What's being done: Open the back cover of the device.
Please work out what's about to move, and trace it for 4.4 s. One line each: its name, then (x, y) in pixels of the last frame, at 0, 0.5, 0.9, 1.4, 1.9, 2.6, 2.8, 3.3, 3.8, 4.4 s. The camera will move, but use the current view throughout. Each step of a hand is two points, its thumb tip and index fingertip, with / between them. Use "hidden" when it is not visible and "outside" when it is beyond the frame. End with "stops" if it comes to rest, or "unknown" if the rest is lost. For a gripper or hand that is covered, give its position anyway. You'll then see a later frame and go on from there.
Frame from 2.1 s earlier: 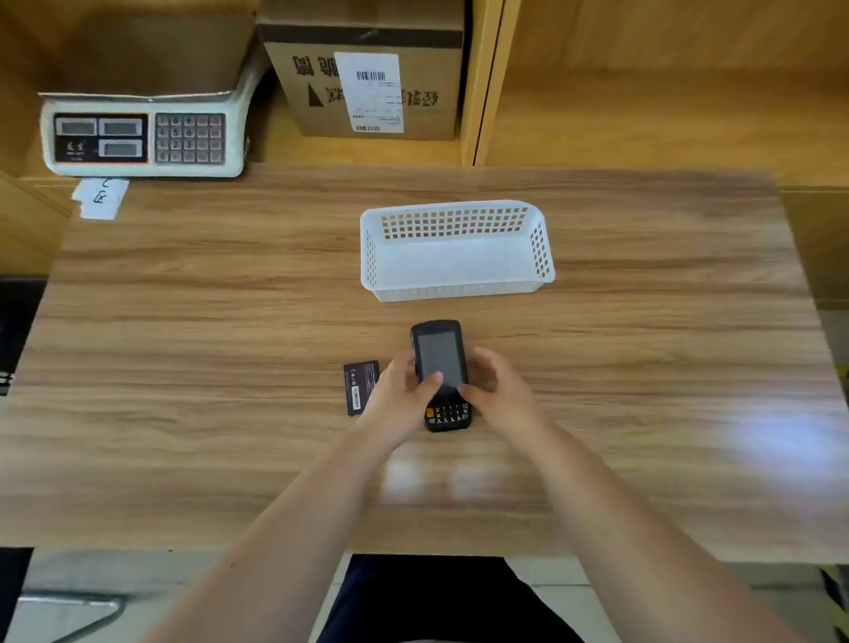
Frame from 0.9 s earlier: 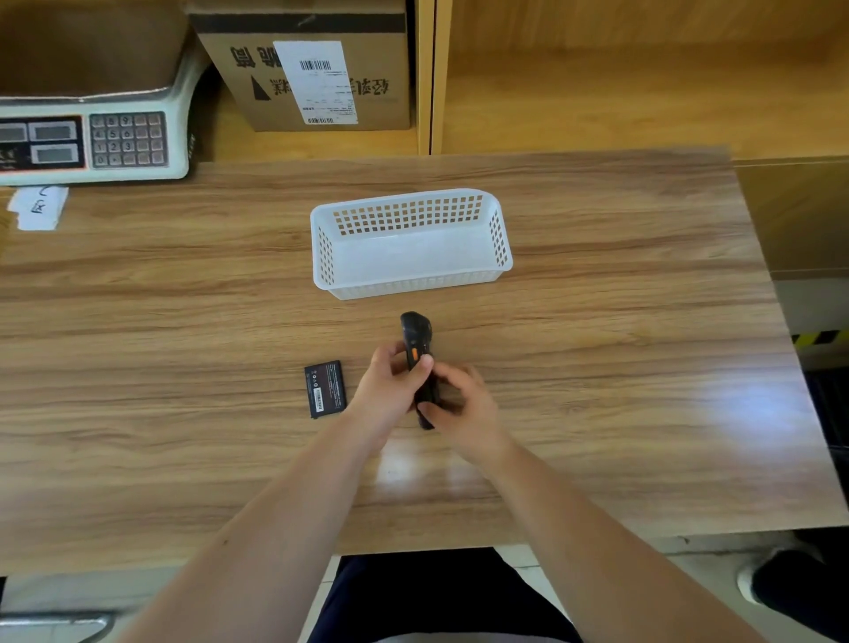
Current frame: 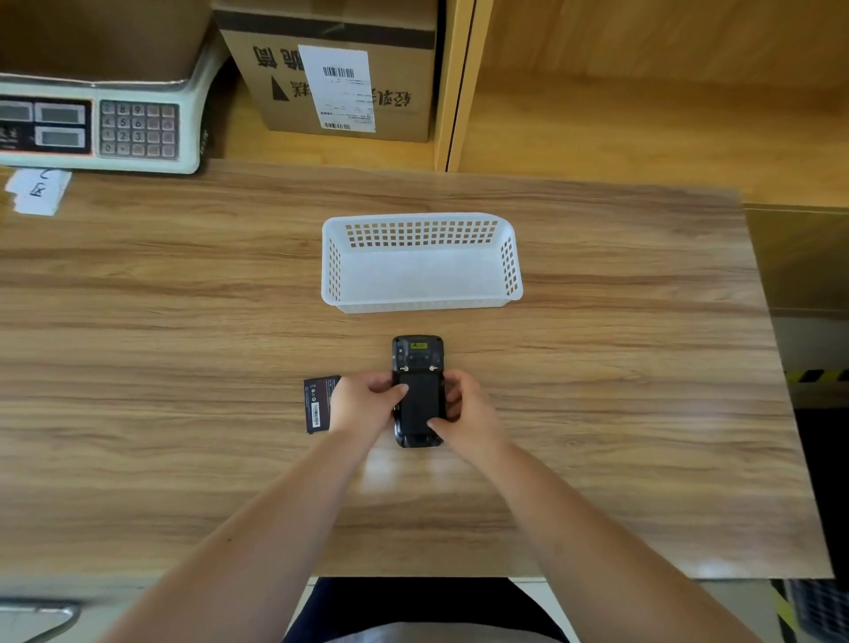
left hand: (403, 387)/(410, 379) (401, 368)/(398, 333) (400, 368)/(405, 333) (398, 364)/(405, 333) (401, 360)/(406, 330) (406, 360)/(405, 333) (406, 361)/(404, 335) (405, 377)/(402, 321) (417, 439)/(396, 357) (409, 462)/(411, 386)
right hand: (431, 421)/(438, 378) (441, 375)/(437, 350) (434, 359)/(435, 345) (475, 375)/(459, 359) (448, 359)/(430, 337) (431, 361)/(425, 335) (429, 365)/(427, 341) (429, 369)/(433, 336) (431, 380)/(418, 368) (435, 442)/(444, 383)

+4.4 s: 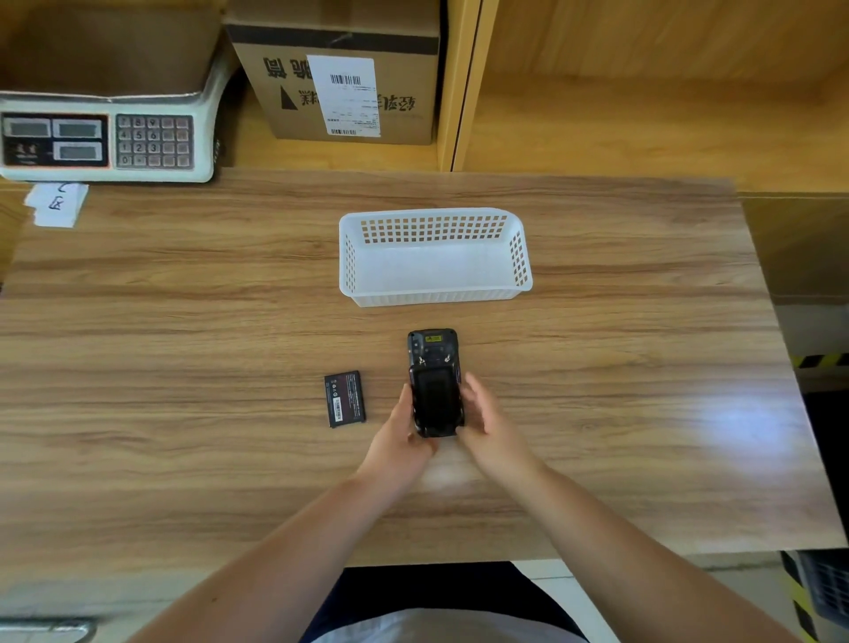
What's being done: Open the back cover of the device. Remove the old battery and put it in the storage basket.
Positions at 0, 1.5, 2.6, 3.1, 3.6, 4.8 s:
black back cover: (436, 399) (526, 404) (525, 397) stops
black labeled battery: hidden (442, 396) (437, 393) (437, 383) (438, 387) (430, 269)
left hand: (433, 450)/(430, 377) (520, 456)/(505, 386) (435, 412)/(426, 349) (435, 399)/(418, 371) (426, 404)/(415, 387) (396, 234)/(412, 261)
right hand: (457, 430)/(462, 372) (537, 405)/(550, 387) (443, 416)/(449, 350) (442, 396)/(450, 344) (450, 400)/(452, 397) (467, 236)/(451, 255)

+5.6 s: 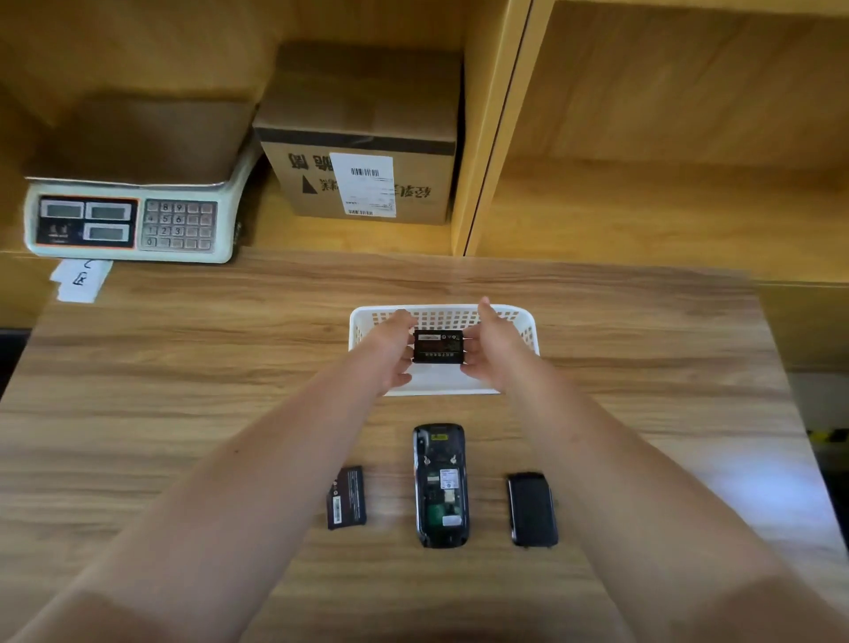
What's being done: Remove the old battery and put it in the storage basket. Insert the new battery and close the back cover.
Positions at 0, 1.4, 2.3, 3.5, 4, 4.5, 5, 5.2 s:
black labeled battery: (438, 346) (440, 367) stops
black labeled battery: (346, 497) (346, 497) (346, 497) (388, 505) (463, 524) (473, 538) (476, 506) (475, 518)
left hand: (414, 321)/(426, 344) (412, 441)/(428, 413) (418, 531)/(433, 501) (402, 503)/(361, 450) (469, 523)/(445, 459) (462, 536)/(454, 510) (479, 514)/(465, 483) (480, 513)/(476, 489)
right hand: (478, 296)/(456, 332) (496, 422)/(472, 420) (491, 530)/(481, 516) (481, 520)/(474, 502) (474, 503)/(462, 491) (488, 518)/(486, 503) (478, 509)/(479, 491) (484, 504)/(480, 487)

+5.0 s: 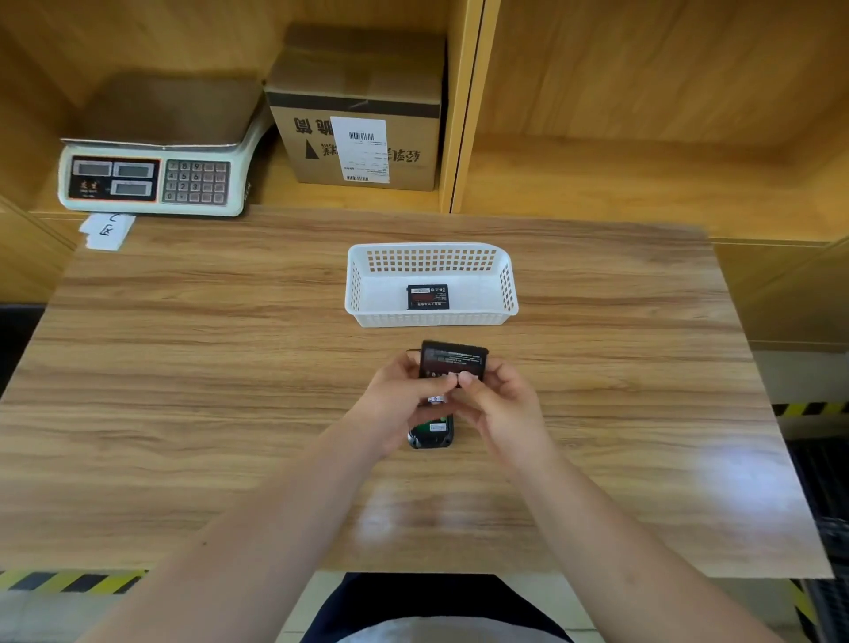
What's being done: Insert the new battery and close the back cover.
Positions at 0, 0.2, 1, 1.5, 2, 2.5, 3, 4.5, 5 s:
black back cover: (502, 407) (502, 407) (502, 407) (502, 407) (502, 407) (502, 407) (502, 407) (523, 377) (428, 367)
black labeled battery: (452, 363) (450, 367) (439, 384) (433, 424) (427, 400) (428, 400) (426, 396) hidden (430, 412)
left hand: (457, 381)/(446, 366) (458, 380)/(454, 356) (431, 390)/(428, 378) (432, 437)/(418, 410) (425, 426)/(420, 396) (424, 426)/(402, 384) (428, 409)/(412, 368) (486, 358)/(484, 349) (407, 364)/(406, 350)
right hand: (456, 379)/(457, 368) (461, 376)/(457, 359) (449, 398)/(463, 367) (435, 452)/(438, 425) (432, 422)/(441, 393) (431, 426)/(452, 386) (436, 422)/(447, 391) (518, 393)/(527, 357) (441, 378)/(431, 343)

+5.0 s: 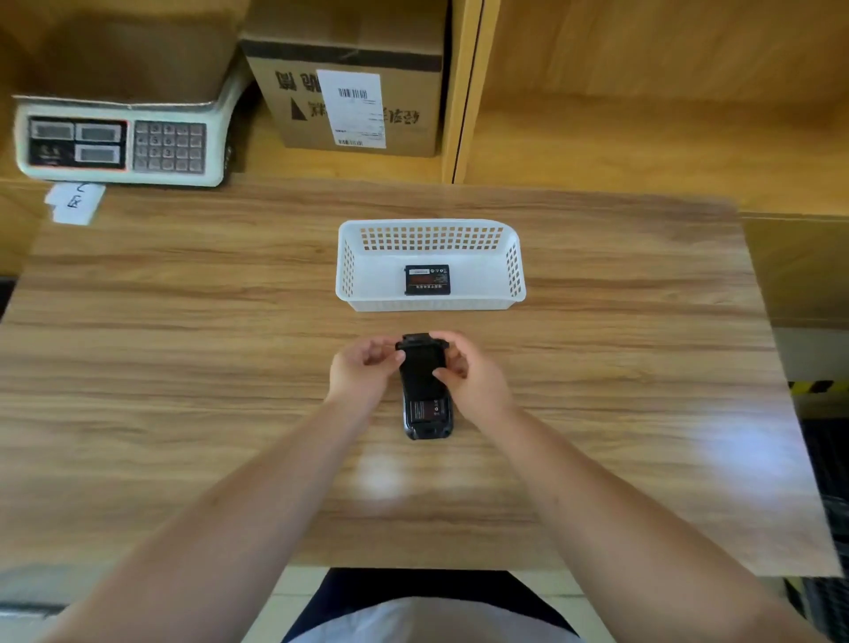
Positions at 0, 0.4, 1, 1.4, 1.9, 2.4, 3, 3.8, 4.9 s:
black back cover: (423, 370) (420, 392) (424, 399) stops
left hand: (402, 357)/(401, 344) (404, 372)/(403, 357) (404, 379)/(406, 366) (407, 381)/(405, 363) (409, 396)/(392, 356) (419, 418)/(420, 375) (425, 446)/(421, 399) (412, 369)/(409, 356) (409, 368)/(408, 358)
right hand: (440, 373)/(429, 335) (438, 393)/(428, 357) (441, 398)/(430, 360) (440, 402)/(434, 355) (439, 408)/(435, 363) (436, 420)/(434, 380) (434, 449)/(438, 413) (435, 369)/(439, 358) (436, 367)/(441, 364)

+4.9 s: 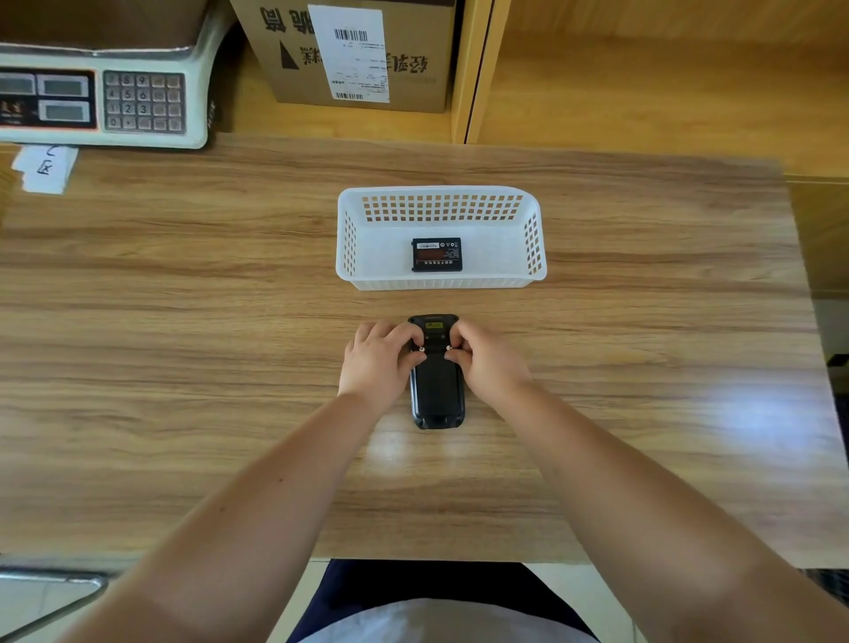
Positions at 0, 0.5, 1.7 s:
left hand: (419, 351)/(418, 340) (421, 350)/(419, 342) (436, 401)/(408, 355)
right hand: (448, 350)/(454, 346) (450, 348)/(456, 349) (452, 383)/(463, 354)

